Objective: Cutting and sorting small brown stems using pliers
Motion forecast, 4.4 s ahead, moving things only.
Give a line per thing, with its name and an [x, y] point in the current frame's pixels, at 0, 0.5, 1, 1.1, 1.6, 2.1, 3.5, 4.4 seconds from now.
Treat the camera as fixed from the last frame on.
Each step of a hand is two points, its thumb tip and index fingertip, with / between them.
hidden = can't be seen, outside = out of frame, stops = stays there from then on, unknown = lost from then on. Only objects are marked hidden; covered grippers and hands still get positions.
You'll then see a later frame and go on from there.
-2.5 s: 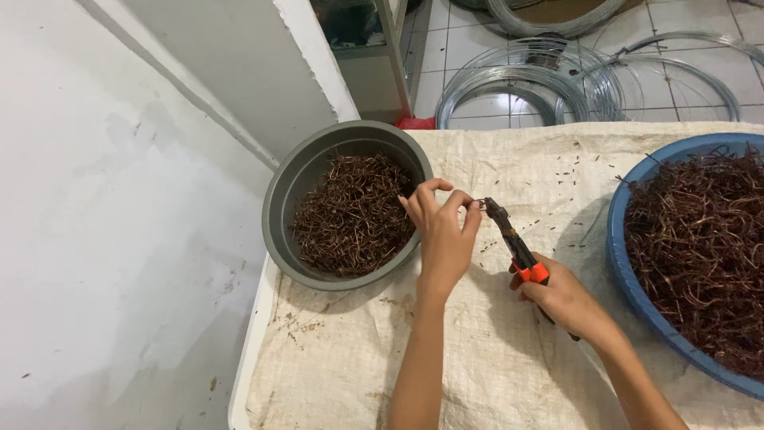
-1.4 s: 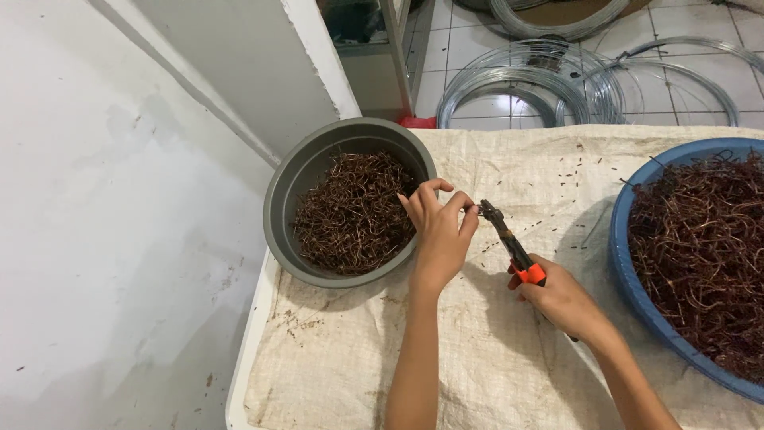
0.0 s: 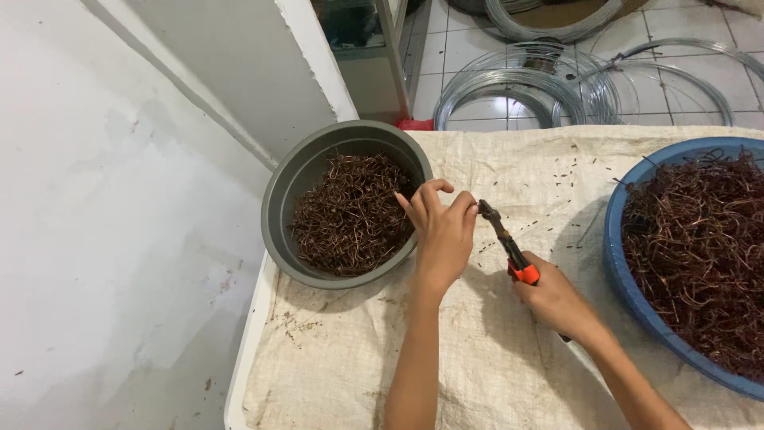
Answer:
black and orange pliers: [514, 254] [518, 238] stops
small bent brown stem: [477, 207] [482, 183] stops
left hand: [476, 207]/[469, 213] [472, 193]/[467, 182] [480, 194]/[472, 187] [479, 185]/[472, 183] stops
right hand: [518, 287]/[511, 278] [509, 264]/[508, 264] [509, 261]/[507, 259] [515, 263]/[514, 262] [510, 263]/[507, 260] [517, 263]/[514, 260] [514, 264]/[513, 263] [518, 258]/[515, 260]

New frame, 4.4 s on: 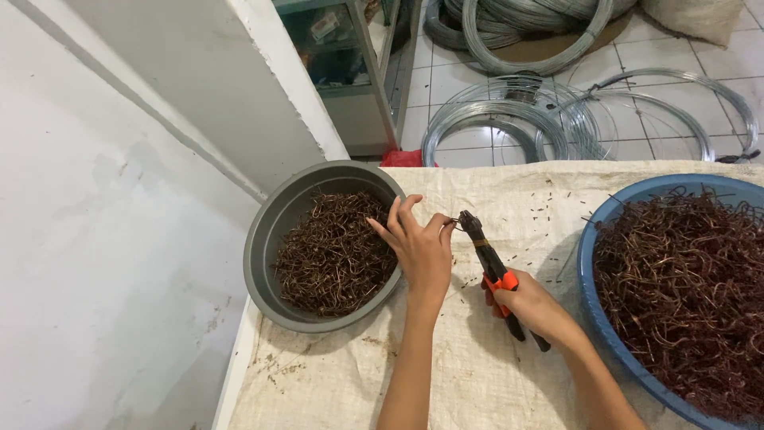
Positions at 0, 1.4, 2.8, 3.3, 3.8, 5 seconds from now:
small bent brown stem: [457, 222] [456, 226] [444, 250] [463, 225] [464, 225] [448, 218]
left hand: [454, 227]/[446, 226] [453, 226]/[448, 226] [447, 252]/[440, 264] [440, 230]/[434, 223] [458, 232]/[452, 232] [442, 225]/[443, 226]
right hand: [496, 296]/[492, 298] [491, 302]/[491, 301] [504, 288]/[502, 256] [500, 293]/[495, 276] [495, 299]/[494, 292] [496, 304]/[503, 305]

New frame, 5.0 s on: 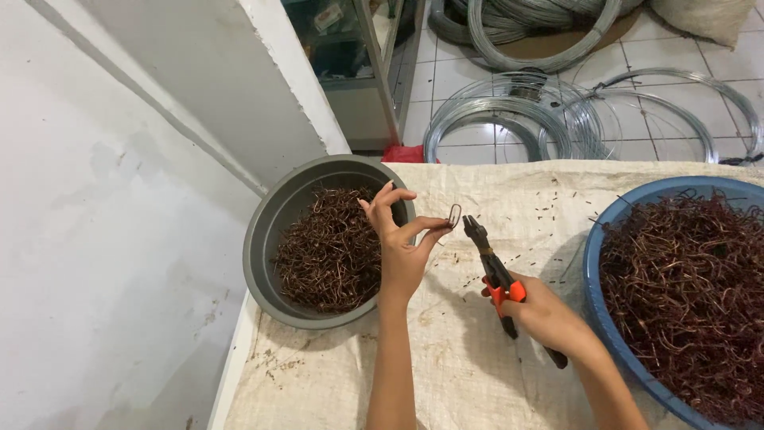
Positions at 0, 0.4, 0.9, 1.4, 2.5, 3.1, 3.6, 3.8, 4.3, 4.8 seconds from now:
right hand: [499, 305]/[507, 307] [493, 301]/[496, 304] [481, 300]/[479, 294] [485, 303]/[483, 295] [484, 299]/[481, 294] stops

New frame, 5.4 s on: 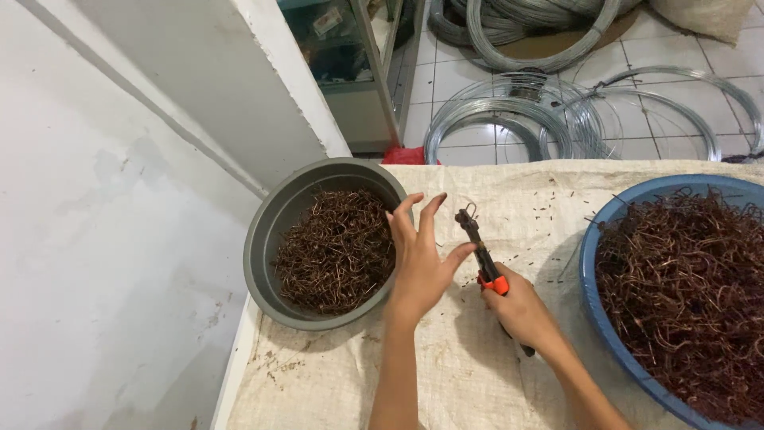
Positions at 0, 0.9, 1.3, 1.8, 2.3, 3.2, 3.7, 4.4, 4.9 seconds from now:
black and orange pliers: [489, 272] [498, 270] [500, 271] [505, 271] [490, 266] [483, 273] [493, 267] [483, 272] [487, 268]
small bent brown stem: [468, 213] [479, 208] [434, 257] [434, 257] [434, 257] [446, 248] [452, 243] [438, 220] [437, 220]
left hand: [480, 242]/[444, 200] [522, 260]/[514, 258] [524, 261]/[514, 265] [530, 262]/[525, 271] [509, 255]/[507, 263] [436, 266]/[436, 256] [445, 256]/[449, 250] [435, 227]/[427, 210] [429, 225]/[424, 211]
right hand: [486, 296]/[485, 292] [491, 292]/[492, 295] [492, 290]/[494, 296] [506, 294]/[518, 302] [483, 284]/[483, 268] [475, 290]/[477, 275] [483, 282]/[482, 276] [474, 286]/[475, 282] [485, 294]/[477, 285]

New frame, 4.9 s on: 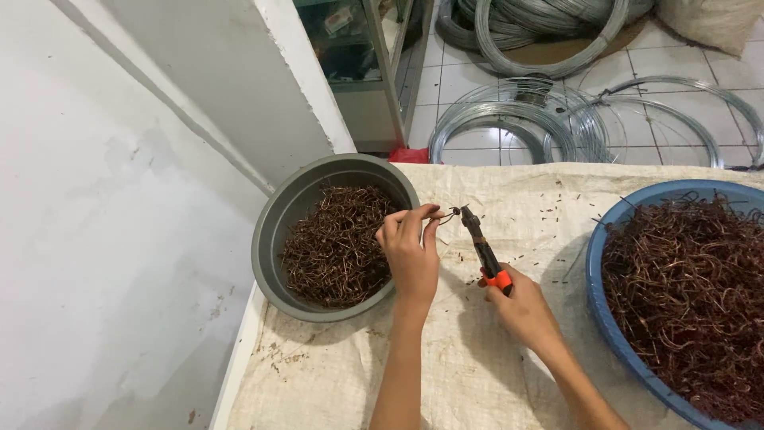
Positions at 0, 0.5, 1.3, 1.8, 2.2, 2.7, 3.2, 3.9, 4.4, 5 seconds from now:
black and orange pliers: [493, 266] [495, 268] [492, 272] [480, 278] [486, 275] [481, 276] [492, 269] stops
small bent brown stem: [449, 215] [451, 219] [445, 221] [428, 223] [433, 215] [417, 215] [440, 211] [458, 213] stops
left hand: [439, 221]/[435, 207] [439, 223]/[434, 210] [438, 221]/[438, 236] [424, 219]/[420, 225] [435, 219]/[428, 222] [412, 212]/[406, 211] [437, 218]/[434, 217] [448, 221]/[445, 224] stops
right hand: [490, 291]/[483, 283] [490, 284]/[486, 289] [484, 285]/[482, 290] [475, 293]/[475, 294] [480, 287]/[479, 293] [479, 293]/[481, 299] [484, 281]/[482, 287] [482, 287]/[486, 296] [484, 288]/[485, 289] [485, 289]/[483, 290]

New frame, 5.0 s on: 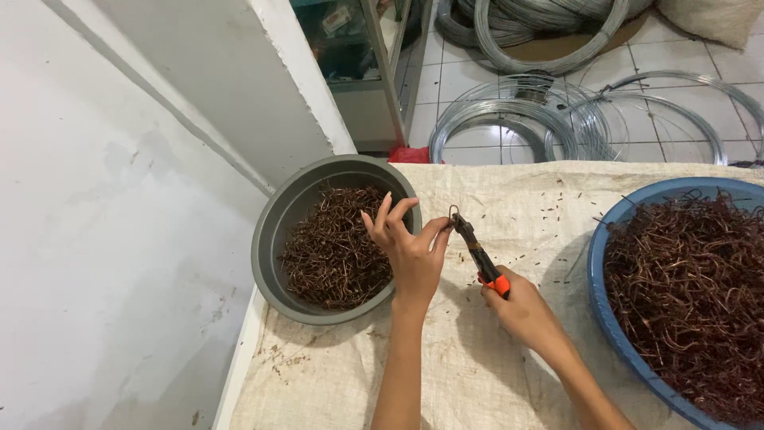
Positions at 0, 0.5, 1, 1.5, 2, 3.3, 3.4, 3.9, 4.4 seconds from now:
small bent brown stem: [454, 215] [453, 216] [453, 218] [454, 217] [458, 218] [466, 216] [460, 216] [476, 220] [468, 217]
left hand: [449, 225]/[447, 226] [447, 221]/[446, 227] [445, 223]/[446, 226] [447, 225]/[446, 226] [450, 225]/[449, 225] [453, 224]/[458, 223] [451, 225]/[450, 225] [464, 227]/[463, 225] [459, 225]/[453, 227]
right hand: [487, 290]/[485, 292] [485, 290]/[487, 296] [486, 296]/[485, 294] [486, 292]/[488, 298] [486, 294]/[479, 291] [484, 300]/[488, 298] [478, 296]/[483, 294] [491, 304]/[493, 310] [486, 302]/[490, 305]

